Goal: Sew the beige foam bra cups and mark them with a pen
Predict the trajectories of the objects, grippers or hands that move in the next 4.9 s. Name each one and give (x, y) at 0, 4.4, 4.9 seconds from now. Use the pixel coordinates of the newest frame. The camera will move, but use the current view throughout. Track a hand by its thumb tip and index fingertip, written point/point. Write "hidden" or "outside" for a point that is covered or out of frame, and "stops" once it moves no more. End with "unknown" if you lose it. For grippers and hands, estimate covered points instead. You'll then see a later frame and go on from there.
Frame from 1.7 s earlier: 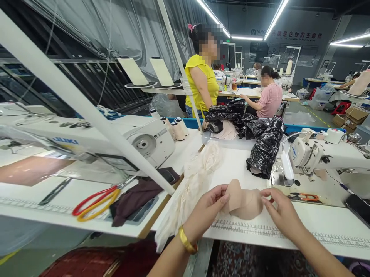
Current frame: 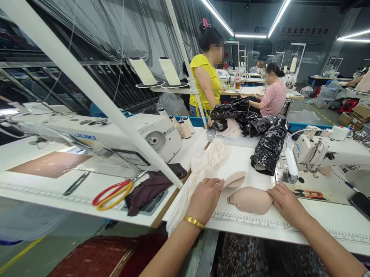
stack of beige foam bra cups: (251, 200) (289, 191) (289, 191)
right hand: (274, 195)/(265, 195) (358, 191)/(360, 188) (354, 194)/(358, 193)

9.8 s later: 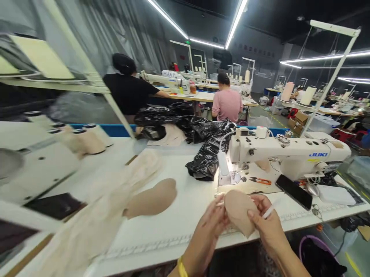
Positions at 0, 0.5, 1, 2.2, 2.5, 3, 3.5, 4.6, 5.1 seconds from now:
stack of beige foam bra cups: (240, 212) (226, 223) (224, 264) (211, 240) (212, 237) (215, 225) (212, 229) stops
white marking pen: (268, 212) (249, 214) (257, 241) (259, 205) (253, 202) (240, 206) (240, 206) (246, 197) (247, 200)
left hand: (223, 205)/(228, 194) (220, 212)/(228, 200) (214, 259)/(232, 235) (204, 237)/(210, 216) (205, 233)/(211, 214) (204, 218)/(212, 202) (201, 219)/(208, 206) (203, 216)/(208, 206) (204, 218)/(210, 207)
right hand: (248, 212)/(250, 199) (235, 215)/(234, 204) (236, 241)/(226, 244) (262, 197)/(257, 205) (258, 192)/(252, 203) (231, 209)/(235, 205) (228, 210)/(233, 206) (248, 189)/(244, 199) (249, 191)/(246, 202)

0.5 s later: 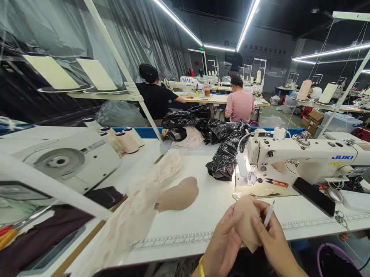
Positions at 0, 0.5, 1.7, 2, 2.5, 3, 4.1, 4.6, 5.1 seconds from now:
stack of beige foam bra cups: (247, 221) (249, 260) (235, 235) (236, 232) (237, 220) (235, 223) stops
white marking pen: (269, 215) (280, 243) (280, 206) (273, 203) (260, 205) (261, 205) (266, 197) (267, 200) (264, 202)
left hand: (242, 210)/(248, 199) (239, 255)/(254, 233) (228, 232)/(231, 213) (228, 229)/(232, 211) (226, 214)/(232, 199) (223, 215)/(228, 203) (225, 213)/(229, 203) (227, 215)/(231, 204) (228, 215)/(232, 205)
right hand: (256, 215)/(253, 203) (259, 240)/(248, 241) (283, 198)/(277, 206) (278, 193)/(272, 203) (252, 208)/(254, 204) (249, 209)/(253, 205) (267, 189)/(263, 199) (269, 192)/(265, 202) (265, 194)/(260, 206)

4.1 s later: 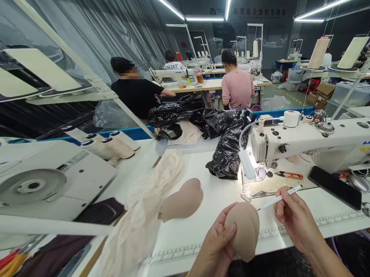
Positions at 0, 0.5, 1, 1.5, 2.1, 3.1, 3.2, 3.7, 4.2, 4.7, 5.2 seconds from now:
stack of beige foam bra cups: (243, 229) (244, 231) (246, 234) (249, 232) (238, 222) (242, 234) (242, 234) (243, 233) (196, 169) (192, 159) (192, 159)
stack of beige foam bra cups: (182, 200) (182, 200) (182, 200) (182, 200) (182, 200) (182, 200) (182, 200) (182, 200) (182, 200) (209, 218) outside
white marking pen: (280, 198) (282, 202) (279, 205) (269, 221) (288, 208) (277, 205) (281, 204) (274, 211) (286, 205) (265, 220) (273, 237)
left hand: (235, 220)/(237, 204) (236, 224)/(240, 206) (238, 227)/(242, 209) (244, 238)/(235, 201) (229, 223)/(227, 194) (241, 253)/(242, 210) (242, 253)/(242, 209) (242, 257)/(244, 212) (188, 179)/(179, 162) (224, 223)/(218, 210) (247, 269)/(261, 247)
right hand: (281, 190)/(277, 198) (284, 193)/(280, 203) (279, 198)/(274, 209) (258, 229)/(258, 214) (280, 212)/(276, 207) (276, 200)/(271, 211) (278, 200)/(273, 208) (271, 209)/(268, 223) (281, 206)/(278, 205) (259, 221)/(252, 208) (274, 239)/(263, 228)

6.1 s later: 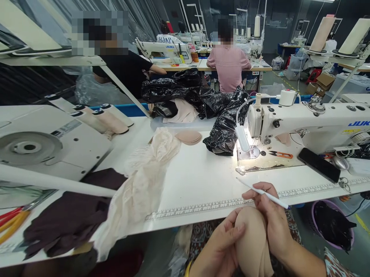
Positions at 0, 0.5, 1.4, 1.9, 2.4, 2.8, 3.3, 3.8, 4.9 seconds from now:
stack of beige foam bra cups: (253, 241) (240, 214) (237, 210) (236, 211) (237, 212) (238, 212) (233, 196) (234, 198) (233, 199)
white marking pen: (263, 193) (286, 190) (274, 192) (275, 192) (271, 196) (260, 203) (269, 204) (272, 179) (274, 181)
left hand: (244, 220)/(254, 207) (227, 203)/(233, 186) (227, 199)/(236, 189) (227, 201)/(236, 189) (228, 201)/(239, 189) (238, 217)/(231, 185) (221, 190)/(227, 174) (229, 197)/(228, 174) (228, 198)/(230, 176)
right hand: (265, 194)/(257, 189) (279, 187)/(274, 186) (271, 188)/(266, 195) (272, 189)/(266, 195) (266, 194)/(260, 201) (249, 207)/(248, 195) (256, 200)/(258, 189) (270, 175)/(265, 184) (271, 178)/(265, 188)

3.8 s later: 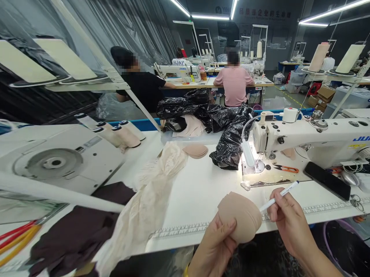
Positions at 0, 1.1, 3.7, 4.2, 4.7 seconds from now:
stack of beige foam bra cups: (240, 216) (239, 217) (213, 183) (213, 183) hidden
white marking pen: (279, 195) (282, 198) (292, 186) (299, 170) hidden
black plastic bag: (231, 136) (231, 136) hidden (189, 115) (189, 115)
right hand: (277, 191)/(273, 201) (278, 195)/(272, 206) (289, 187)/(281, 176) (308, 172)/(295, 166) unknown

